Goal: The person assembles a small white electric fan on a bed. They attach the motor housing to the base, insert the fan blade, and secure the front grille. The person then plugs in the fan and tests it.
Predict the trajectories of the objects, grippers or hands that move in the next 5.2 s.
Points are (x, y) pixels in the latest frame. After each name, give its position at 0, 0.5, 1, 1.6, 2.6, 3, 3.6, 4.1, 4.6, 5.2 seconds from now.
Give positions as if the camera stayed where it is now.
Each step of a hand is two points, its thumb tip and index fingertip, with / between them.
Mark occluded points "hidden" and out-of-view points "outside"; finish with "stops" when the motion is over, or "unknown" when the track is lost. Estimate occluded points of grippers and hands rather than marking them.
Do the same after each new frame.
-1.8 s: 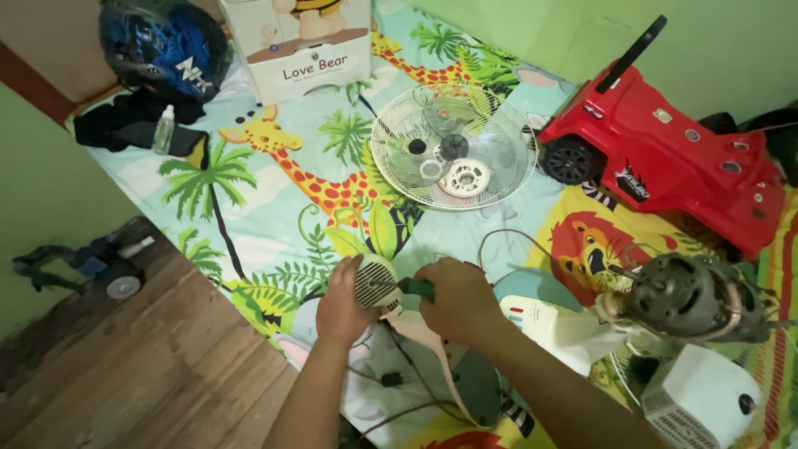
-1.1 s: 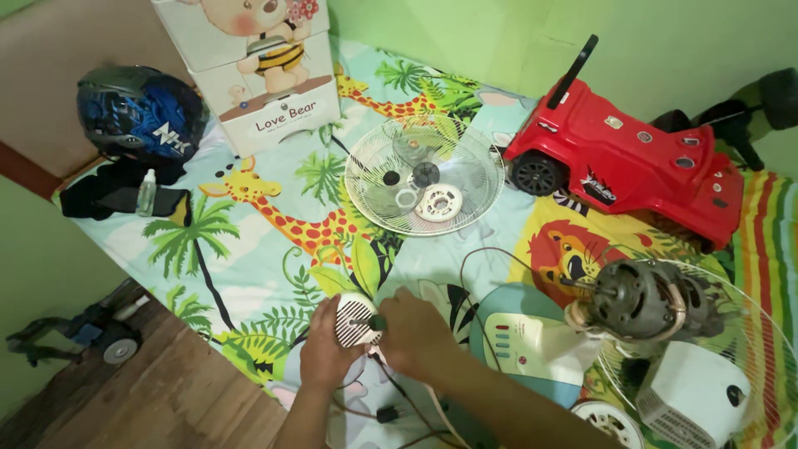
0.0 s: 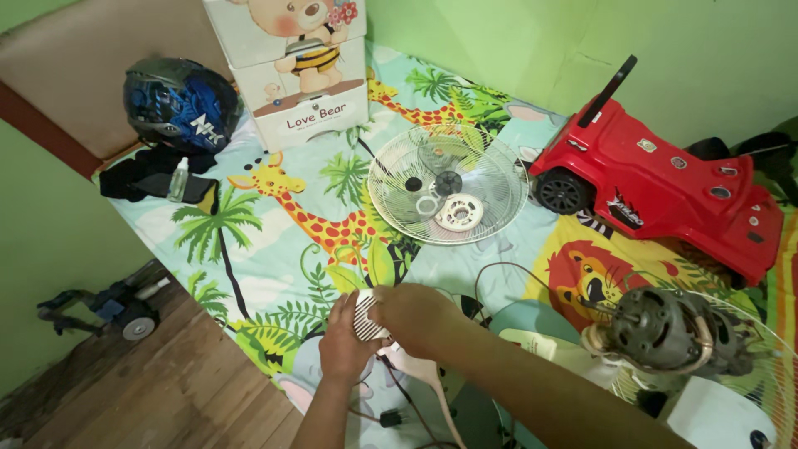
right hand: (400, 334)/(391, 324) (393, 331)/(371, 312) (397, 315)/(399, 308) (392, 332)/(382, 300) (381, 318)/(385, 289) (388, 316)/(377, 301) (378, 316)/(378, 296) (396, 318)/(369, 303) (386, 324)/(370, 275) (412, 323)/(369, 293)

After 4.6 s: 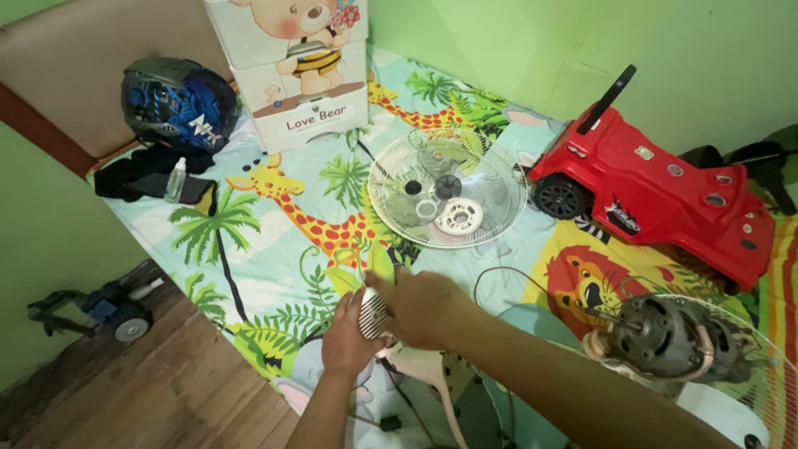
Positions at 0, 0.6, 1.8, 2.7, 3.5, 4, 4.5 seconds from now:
small white vented motor cover: (373, 314) (376, 316) (376, 314) (381, 322) (365, 319) (364, 304) (313, 258)
left hand: (390, 343)/(360, 288) (391, 344)/(359, 290) (392, 343)/(361, 288) (389, 351)/(365, 295) (373, 350)/(345, 281) (376, 341)/(332, 267) (328, 299)/(275, 227)
right hand: (389, 326)/(374, 276) (415, 324)/(373, 294) (394, 323)/(400, 296) (459, 329)/(466, 324) (428, 379)/(438, 345) (428, 380)/(439, 345) (433, 380)/(447, 338)

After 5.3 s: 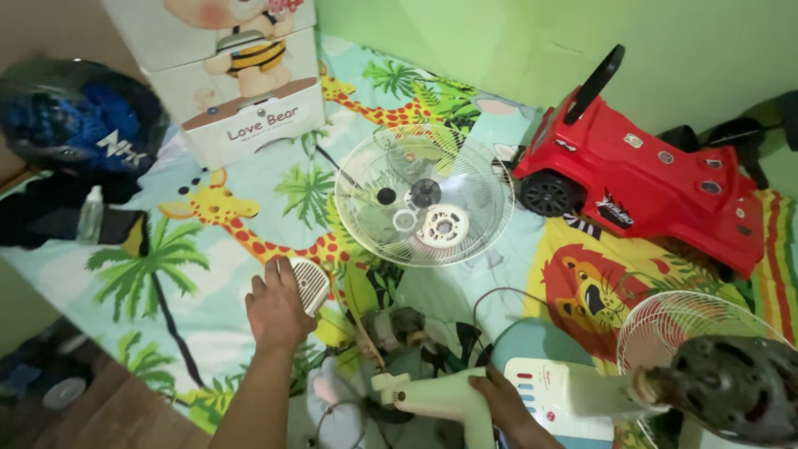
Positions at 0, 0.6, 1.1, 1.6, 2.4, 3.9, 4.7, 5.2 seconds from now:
small white vented motor cover: (303, 287) (288, 255) (311, 265) (332, 255) stops
small white fan stand with motor: (446, 397) (441, 400) (451, 396) (465, 417) stops
left hand: (309, 325)/(279, 259) (331, 281)/(324, 227) (346, 292)/(359, 254) (396, 418)/(347, 334) outside outside outside outside
right hand: (474, 379)/(480, 370) (477, 387)/(487, 375) (480, 395)/(492, 370) (526, 421)/(540, 358) outside outside outside outside

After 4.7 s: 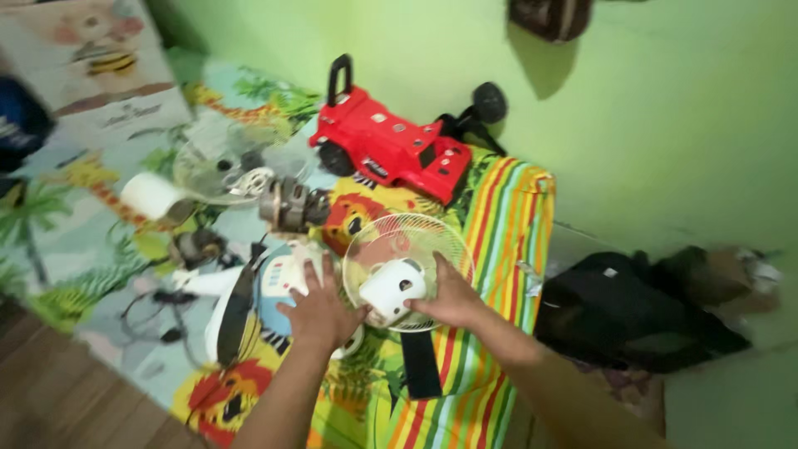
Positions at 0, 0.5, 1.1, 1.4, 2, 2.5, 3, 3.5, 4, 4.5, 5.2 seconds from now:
large white motor cover with side holes: (393, 291) (393, 291) (393, 294) (396, 289) (397, 263) (355, 230) (342, 253) (358, 262) (376, 226) (359, 220) (317, 212)
left hand: (369, 310)/(324, 256) (363, 329)/(321, 277) (361, 322)/(327, 279) (359, 320)/(324, 278) (377, 293)/(326, 251) (369, 286)/(338, 239) (355, 315)/(308, 236) (369, 324)/(320, 244) (270, 227)/(242, 176) (252, 202)/(259, 195) (256, 203)/(260, 202)
right hand: (404, 308)/(437, 254) (401, 303)/(429, 249) (390, 286)/(426, 290) (390, 283)/(411, 300) (398, 272)/(425, 256) (377, 270)/(394, 205) (375, 308)/(368, 229) (387, 304)/(387, 237) (388, 258)/(402, 204) (366, 250)/(377, 200) (328, 242)/(340, 187)

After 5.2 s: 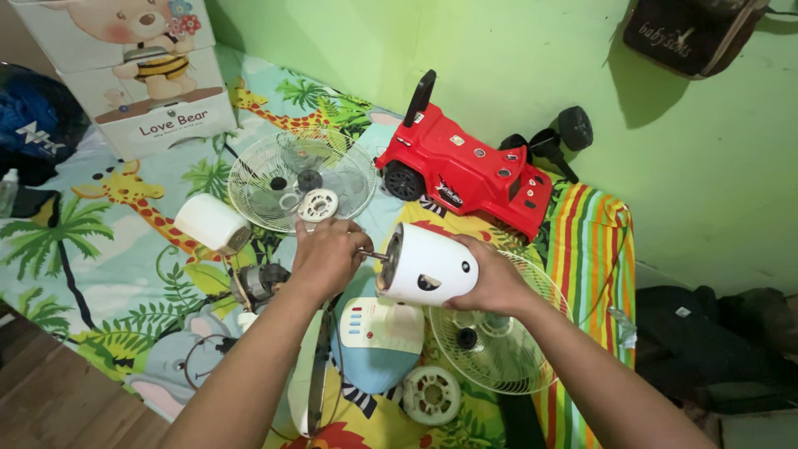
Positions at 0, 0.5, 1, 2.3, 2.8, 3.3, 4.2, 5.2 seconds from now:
large white motor cover with side holes: (430, 266) (403, 258) (314, 258) (255, 267) (256, 266) (263, 266) (257, 265) (307, 261)
blue-based fan stand with motor: (384, 321) (384, 321) (384, 321) (352, 304) (364, 302) (352, 299) (348, 331) (360, 320)
left hand: (361, 257)/(365, 255) (385, 262)/(352, 245) (267, 257)/(265, 241) (210, 252)/(223, 248) (210, 254)/(223, 250) (214, 249)/(225, 245) (207, 245)/(222, 246) (254, 241)/(262, 256)
right hand: (451, 306)/(456, 236) (414, 296)/(447, 222) (351, 304)/(374, 227) (410, 305)/(412, 299) (413, 371)/(409, 366) (396, 353)/(399, 352) (301, 257)/(300, 251) (358, 256)/(361, 249)

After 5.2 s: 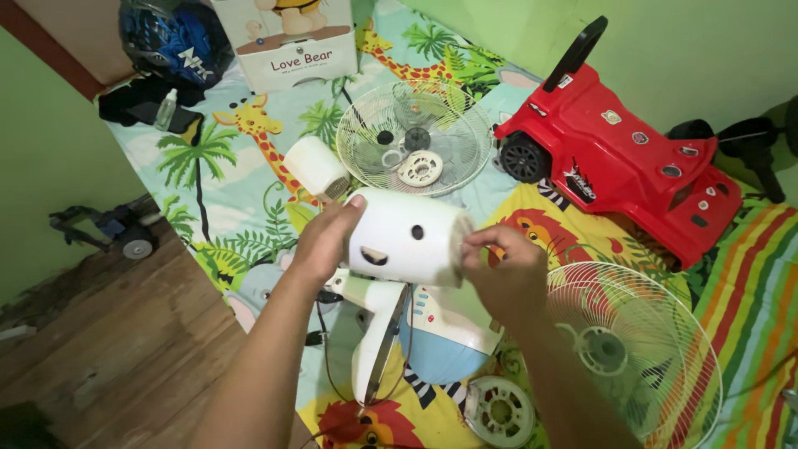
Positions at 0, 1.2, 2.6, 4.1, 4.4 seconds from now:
large white motor cover with side holes: (407, 237) (456, 247) (495, 249) (353, 221) (353, 221)
blue-based fan stand with motor: (451, 312) (471, 324) (458, 311) (461, 292) (462, 291)
left hand: (355, 203)/(360, 219) (387, 197)/(403, 204) (354, 191)/(361, 196) (299, 186)/(320, 188) (305, 188)/(326, 191)
right hand: (467, 247)/(473, 239) (478, 305)/(527, 229) (520, 294)/(560, 228) (351, 263)/(401, 187) (352, 266)/(404, 189)

